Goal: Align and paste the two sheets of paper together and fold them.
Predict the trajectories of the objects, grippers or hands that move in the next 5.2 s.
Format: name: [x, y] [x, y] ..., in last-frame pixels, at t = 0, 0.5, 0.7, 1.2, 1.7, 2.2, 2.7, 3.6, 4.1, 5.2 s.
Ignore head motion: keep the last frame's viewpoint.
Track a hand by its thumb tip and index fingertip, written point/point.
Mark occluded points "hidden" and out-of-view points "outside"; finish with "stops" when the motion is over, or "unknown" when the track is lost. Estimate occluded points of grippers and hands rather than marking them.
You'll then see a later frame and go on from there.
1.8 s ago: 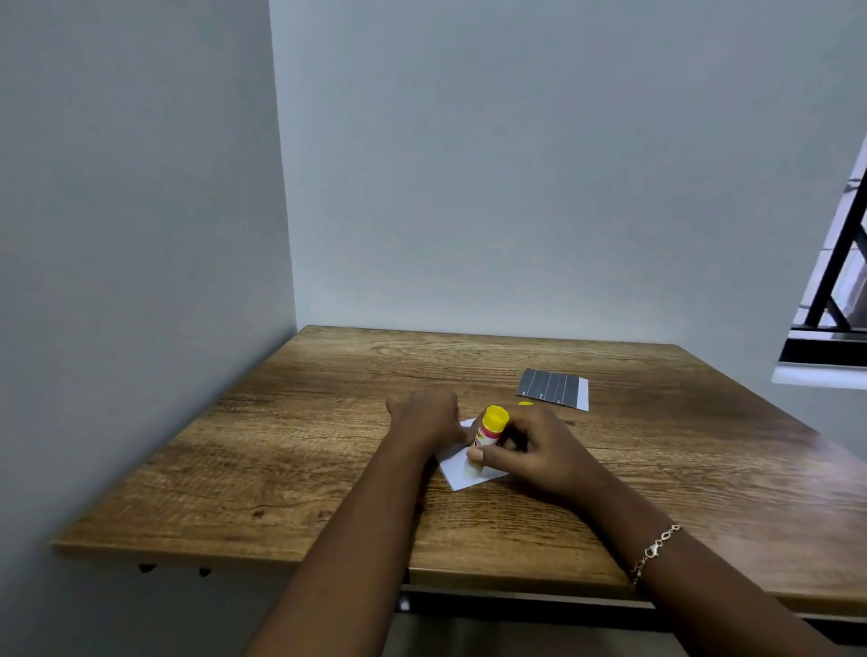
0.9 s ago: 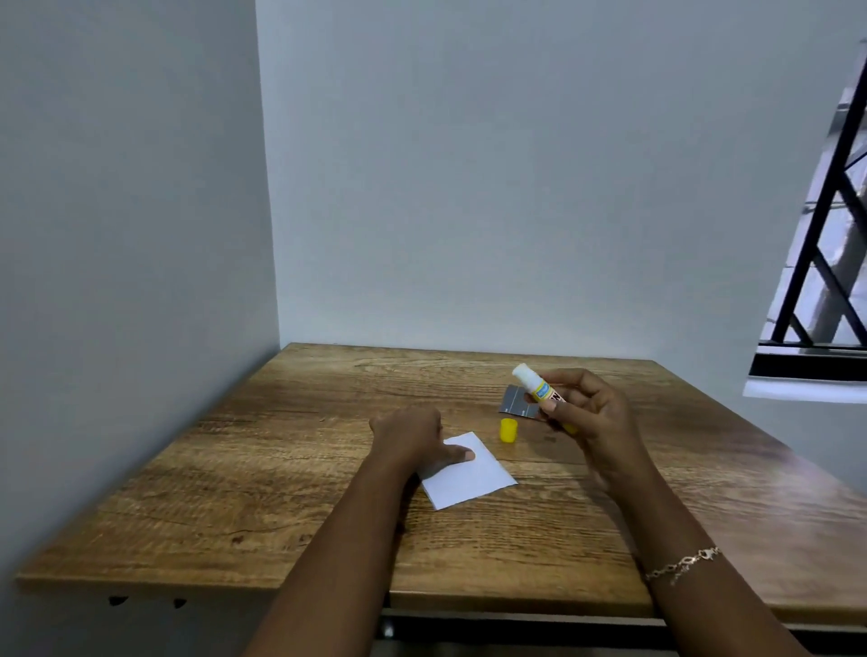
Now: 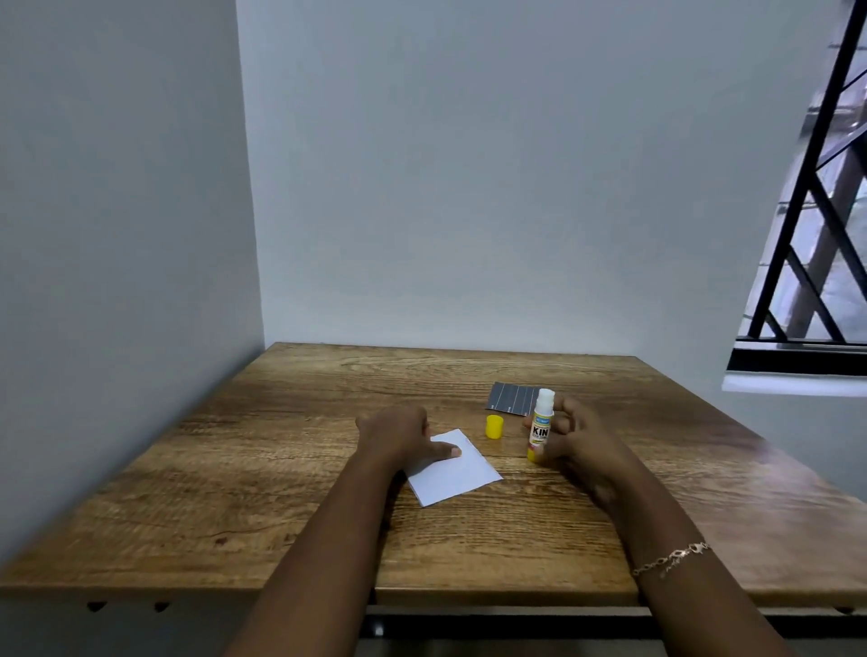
plain white paper sheet: [451, 469] [451, 469] [451, 469] [451, 469] [451, 469] [451, 469] [451, 469] [454, 470] [423, 407] [417, 379]
paper sheet with a dark striped side and a white side: [518, 400] [518, 400] [518, 400] [512, 396] [529, 373] [519, 324] [465, 386] [489, 383] [464, 414] [419, 381]
left hand: [457, 442]/[423, 436] [458, 441]/[423, 435] [459, 442]/[424, 436] [458, 443]/[424, 436] [457, 425]/[424, 424] [433, 354]/[436, 366] [431, 363]/[412, 388] [440, 450]/[428, 427] [408, 393]/[415, 396] [384, 370]/[393, 356]
right hand: [539, 459]/[531, 413] [538, 414]/[532, 409] [531, 409]/[531, 413] [527, 408]/[531, 416] [551, 376]/[548, 381] [568, 323]/[562, 326] [504, 368]/[496, 374] [535, 371]/[528, 369] [503, 386]/[498, 384] [458, 363]/[455, 358]

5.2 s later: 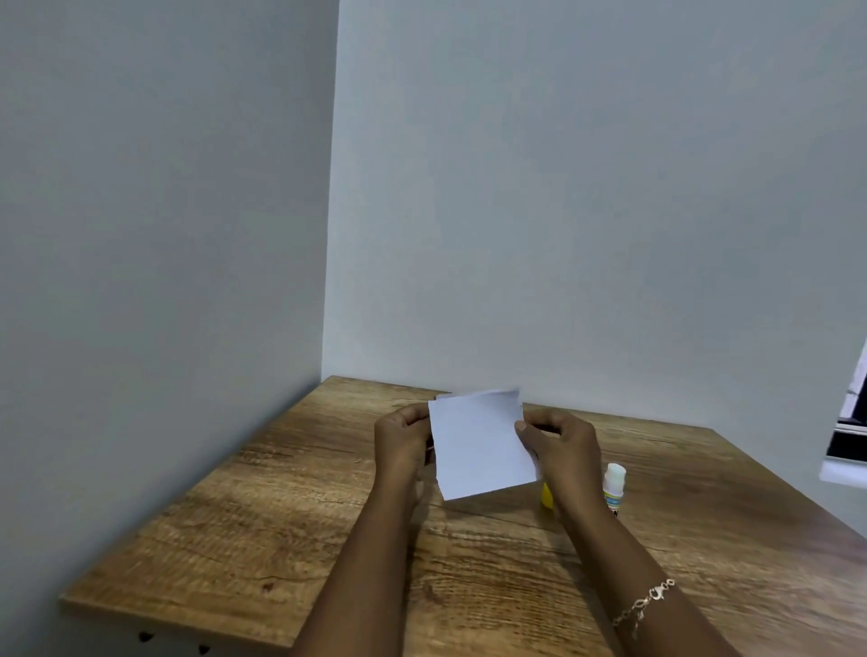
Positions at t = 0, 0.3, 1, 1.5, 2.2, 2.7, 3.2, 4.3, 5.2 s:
left hand: [440, 422]/[451, 409] [440, 414]/[442, 409] [447, 415]/[447, 406] [446, 414]/[450, 406] [434, 397]/[451, 399] [446, 403]/[448, 397] [451, 398]/[457, 394] [445, 393]/[447, 395] [452, 395]/[454, 399]
right hand: [517, 423]/[515, 418] [518, 435]/[518, 426] [517, 431]/[519, 420] [515, 433]/[514, 426] [517, 433]/[519, 427] [513, 435]/[516, 431] [522, 414]/[518, 413] [520, 399]/[514, 392] [477, 409]/[477, 411]

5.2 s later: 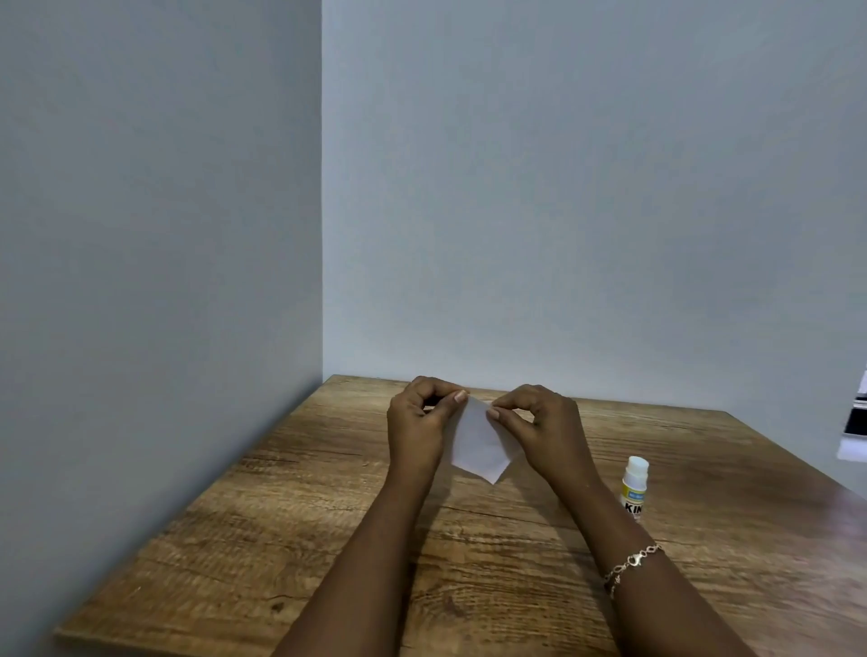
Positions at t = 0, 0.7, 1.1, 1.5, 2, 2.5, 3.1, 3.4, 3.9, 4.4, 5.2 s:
plain white paper sheet: [480, 439] [475, 431] [493, 446] [491, 449] [462, 437] [472, 425] [490, 445] [491, 447] [461, 429] [488, 451] [478, 442]
paper sheet with a dark striped side and a white side: [480, 439] [475, 431] [493, 446] [491, 449] [462, 437] [472, 425] [490, 445] [491, 447] [461, 429] [488, 451] [478, 442]
left hand: [463, 392]/[465, 396] [435, 382]/[438, 390] [485, 393]/[482, 377] [488, 399]/[485, 408] [441, 380]/[446, 384] [436, 378]/[440, 371] [491, 408]/[488, 418] [481, 396]/[482, 407] [429, 382]/[435, 389] [498, 411]/[501, 406] [461, 396]/[465, 399]
right hand: [490, 405]/[490, 408] [511, 403]/[512, 408] [502, 409]/[500, 413] [491, 414]/[484, 414] [488, 426]/[487, 428] [505, 411]/[507, 414] [495, 412]/[492, 415] [490, 420]/[493, 424] [497, 430]/[502, 435] [499, 422]/[499, 427] [491, 435]/[495, 436]

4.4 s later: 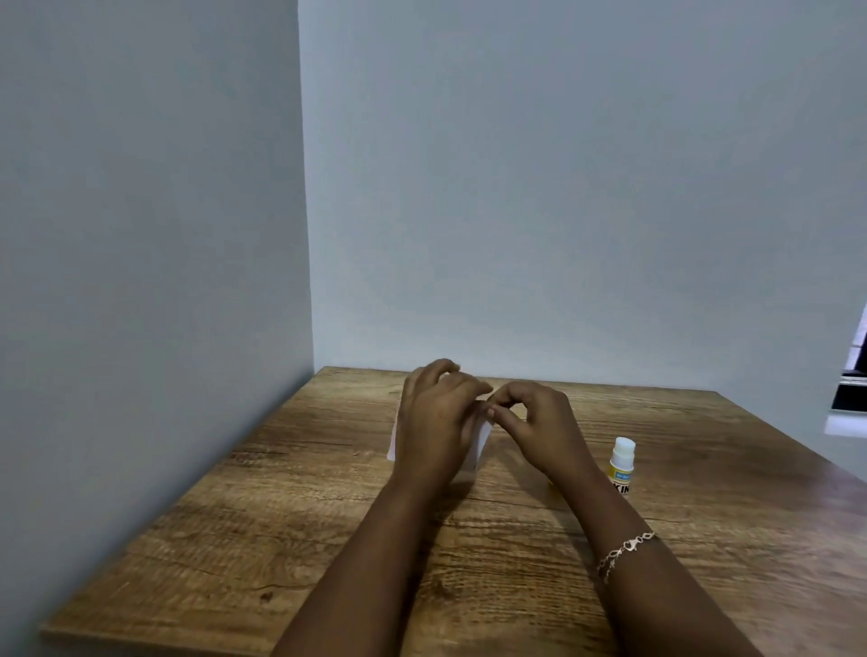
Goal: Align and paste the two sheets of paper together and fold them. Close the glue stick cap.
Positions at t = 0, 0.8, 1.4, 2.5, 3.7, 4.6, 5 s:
glue stick: [620, 473] [620, 473] [620, 473] [620, 473] [614, 483] [504, 415] [505, 417]
plain white paper sheet: [474, 436] [465, 427] [464, 432] [459, 466] [480, 473] [460, 468] [460, 468]
paper sheet with a dark striped side and a white side: [474, 436] [465, 427] [464, 432] [459, 466] [480, 473] [460, 468] [460, 468]
left hand: [485, 396]/[488, 391] [448, 382]/[452, 385] [426, 388]/[427, 396] [437, 450]/[427, 435] [496, 438]/[488, 416] [511, 421]/[517, 408] [508, 425]/[516, 411]
right hand: [487, 407]/[487, 412] [479, 420]/[483, 421] [504, 398]/[510, 390] [473, 461]/[481, 455] [603, 514]/[595, 482] [499, 452]/[491, 431] [499, 465]/[490, 444]

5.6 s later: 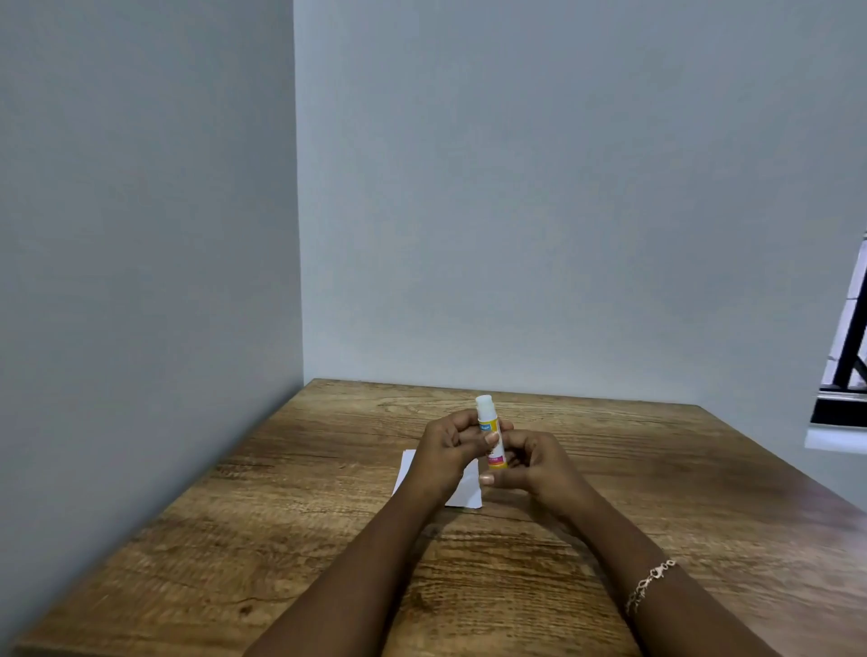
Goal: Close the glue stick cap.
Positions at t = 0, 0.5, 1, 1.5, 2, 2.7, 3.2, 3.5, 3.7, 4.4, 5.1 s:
glue stick: [490, 432] [488, 436] [485, 436] [488, 437] [490, 440] [490, 443] [493, 447] [490, 442] [493, 451] [490, 444] [494, 444]
left hand: [494, 437]/[503, 424] [491, 438]/[499, 426] [486, 440]/[493, 430] [488, 438]/[493, 427] [487, 440]/[496, 428] [488, 445]/[497, 429] [490, 449]/[499, 430] [489, 450]/[496, 428] [491, 456]/[497, 437] [492, 454]/[495, 432] [497, 462]/[494, 441]
right hand: [476, 488]/[473, 458] [475, 485]/[472, 462] [469, 486]/[471, 466] [474, 486]/[471, 463] [479, 485]/[473, 463] [486, 483]/[475, 469] [487, 485]/[477, 467] [486, 477]/[471, 464] [488, 492]/[478, 474] [482, 481]/[473, 471] [498, 484]/[482, 469]

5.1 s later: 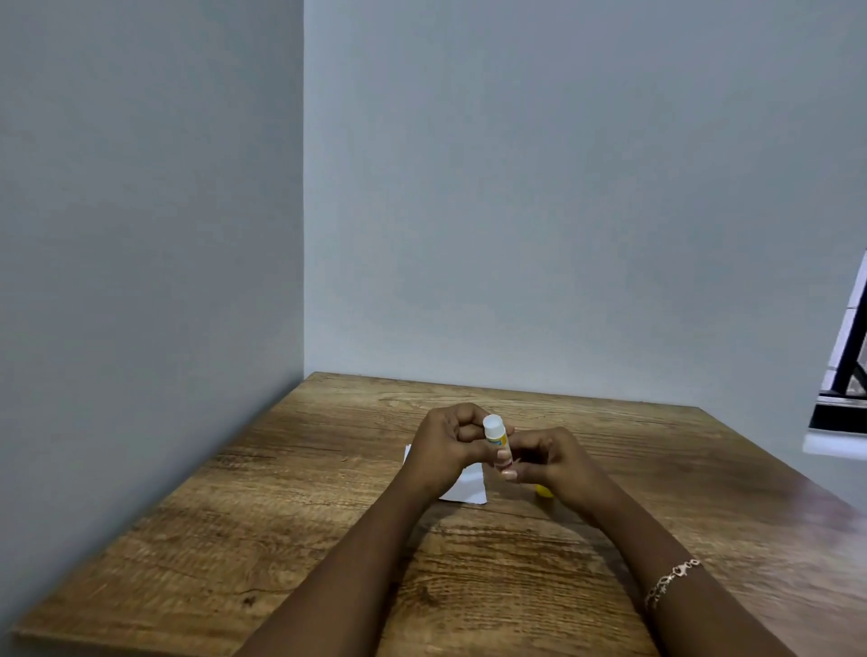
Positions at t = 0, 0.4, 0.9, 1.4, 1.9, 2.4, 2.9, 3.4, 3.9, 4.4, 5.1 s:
yellow glue cap: [543, 490] [543, 490] [543, 490] [543, 490] [543, 490] [543, 490] [545, 480] [527, 437] [522, 439] [513, 433] [514, 438]
left hand: [502, 458]/[500, 437] [503, 460]/[501, 444] [502, 461]/[497, 445] [512, 469]/[503, 451] [514, 465]/[499, 447] [499, 445]/[470, 434] [506, 455]/[490, 440] [500, 451]/[492, 438] [504, 453]/[504, 438] [504, 443]/[505, 443] [510, 443]/[509, 435]
right hand: [503, 479]/[487, 464] [496, 478]/[500, 474] [503, 474]/[503, 474] [497, 485]/[499, 477] [499, 478]/[498, 468] [543, 468]/[531, 438] [540, 493]/[539, 474] [518, 451]/[522, 430] [515, 448]/[509, 428] [508, 438]/[500, 423] [517, 425]/[511, 436]

